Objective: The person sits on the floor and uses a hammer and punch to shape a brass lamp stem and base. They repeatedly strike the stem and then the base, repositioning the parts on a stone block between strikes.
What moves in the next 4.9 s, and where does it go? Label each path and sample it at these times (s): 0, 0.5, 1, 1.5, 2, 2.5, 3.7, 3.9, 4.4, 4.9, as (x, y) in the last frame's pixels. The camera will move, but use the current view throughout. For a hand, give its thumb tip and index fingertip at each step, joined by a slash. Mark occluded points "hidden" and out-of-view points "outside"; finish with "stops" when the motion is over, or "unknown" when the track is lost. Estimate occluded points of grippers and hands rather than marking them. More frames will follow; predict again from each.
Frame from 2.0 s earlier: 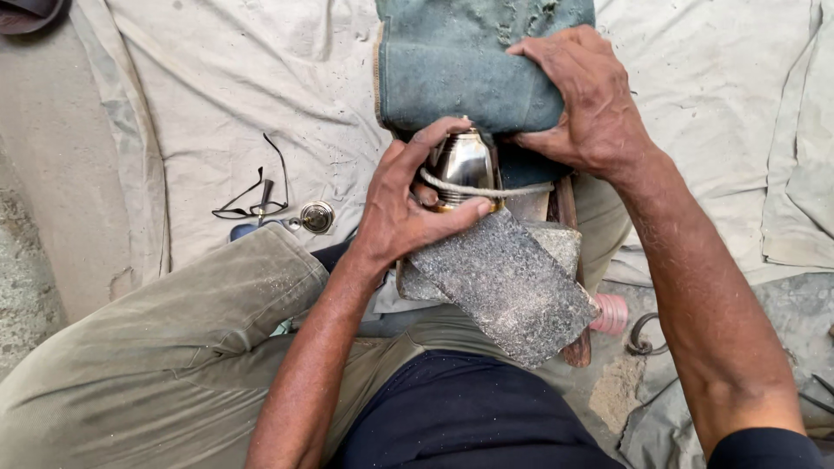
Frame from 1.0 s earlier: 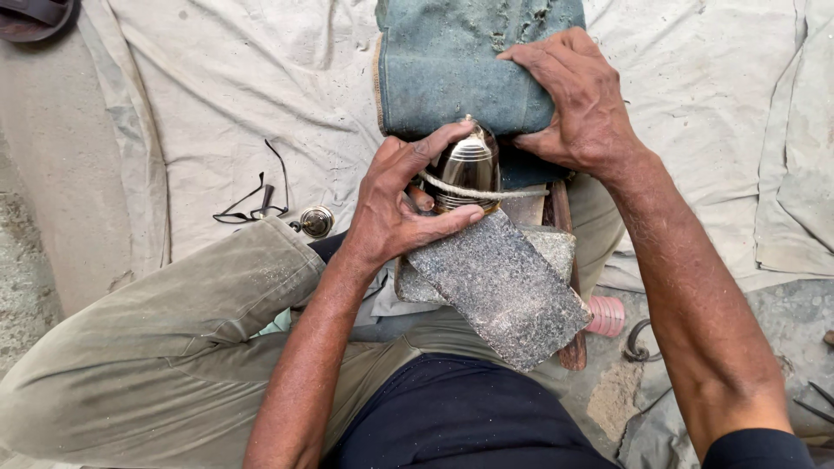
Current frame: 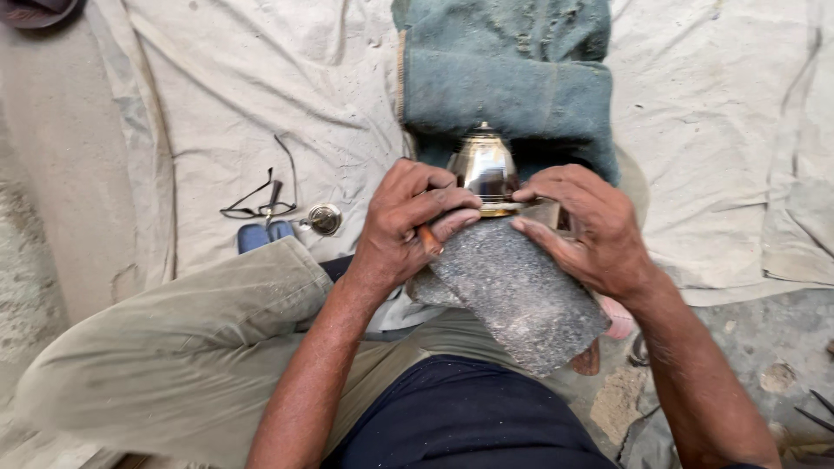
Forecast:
dark wooden mallet stick: (584, 354) (584, 354) (584, 354) (602, 273) (633, 303) (715, 214) (747, 174) (744, 161) (794, 30) (706, 154)
dark metal punch: (274, 199) (274, 199) (276, 189) (278, 181) (392, 119) (506, 109) (546, 133) (551, 141) (481, 106) (543, 136)
small wooden-handled tool: (429, 240) (349, 204) (359, 191) stops
left hand: (471, 222)/(470, 198) (345, 217)/(349, 199) (269, 175)/(266, 167) (279, 182)/(274, 177) (405, 163)/(408, 141) (508, 174)/(521, 118) (534, 185)/(569, 118) (533, 186)/(571, 128) (511, 162)/(498, 118) (532, 182)/(543, 131)
right hand: (516, 230)/(522, 194) outside/(596, 449) (622, 345)/(638, 288) (594, 344)/(629, 288) (607, 344)/(618, 310) (648, 295)/(666, 269) (658, 259)/(688, 239) (666, 254)/(691, 243) (732, 113)/(770, 71) (754, 239)/(774, 212)

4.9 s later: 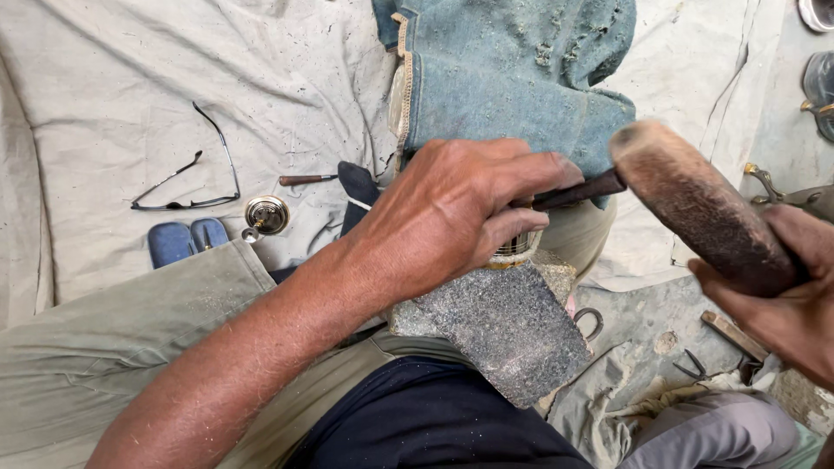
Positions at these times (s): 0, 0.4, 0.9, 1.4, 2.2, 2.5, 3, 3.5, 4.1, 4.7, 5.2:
dark wooden mallet stick: (704, 208) (790, 159) (685, 132) (772, 287) (760, 288) (725, 287) (681, 302) (697, 193) (728, 10) (542, 98) (820, 118)
dark metal punch: (573, 193) (492, 151) (552, 170) (595, 245) (591, 209) (596, 227) (599, 264) (553, 188) (465, 160) (439, 181) (486, 150)
left hand: (540, 226)/(562, 176) (513, 203)/(493, 163) (538, 217)/(548, 163) (558, 217)/(585, 227) (561, 225)/(612, 194) (544, 223)/(622, 203) (566, 232)/(587, 243) (527, 226)/(552, 174) (490, 198)/(469, 160) (478, 200)/(448, 200) (515, 190)/(497, 149)
right hand: (702, 266)/(722, 244) (719, 168)/(751, 130) (733, 171)/(729, 142) (668, 274)/(687, 277) (657, 297)/(699, 277) (634, 302)/(657, 301) (642, 307)/(673, 303) (699, 250)/(745, 194) (650, 106)/(626, 28) (628, 103)/(576, 32) (705, 141)/(721, 110)

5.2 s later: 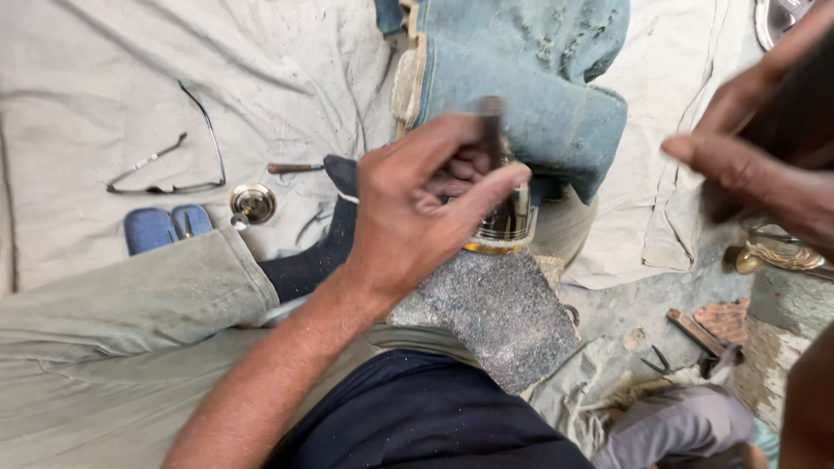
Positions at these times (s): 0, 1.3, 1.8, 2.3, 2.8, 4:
dark wooden mallet stick: (788, 124) (720, 224) (627, 93) (606, 89) (580, 83) (697, 274)
dark metal punch: (491, 137) (584, 180) (513, 128) (458, 137) (476, 151) (595, 219)
left hand: (519, 177)/(503, 137) (551, 202)/(590, 162) (515, 182)/(509, 126) (494, 167)/(460, 162) (507, 171)/(477, 160) (550, 192)/(590, 191)
right hand: (687, 141)/(700, 114) (654, 256)/(669, 231) (678, 142)/(671, 114) (717, 121)/(695, 87) (698, 98)/(660, 54) (614, 264)/(630, 262)

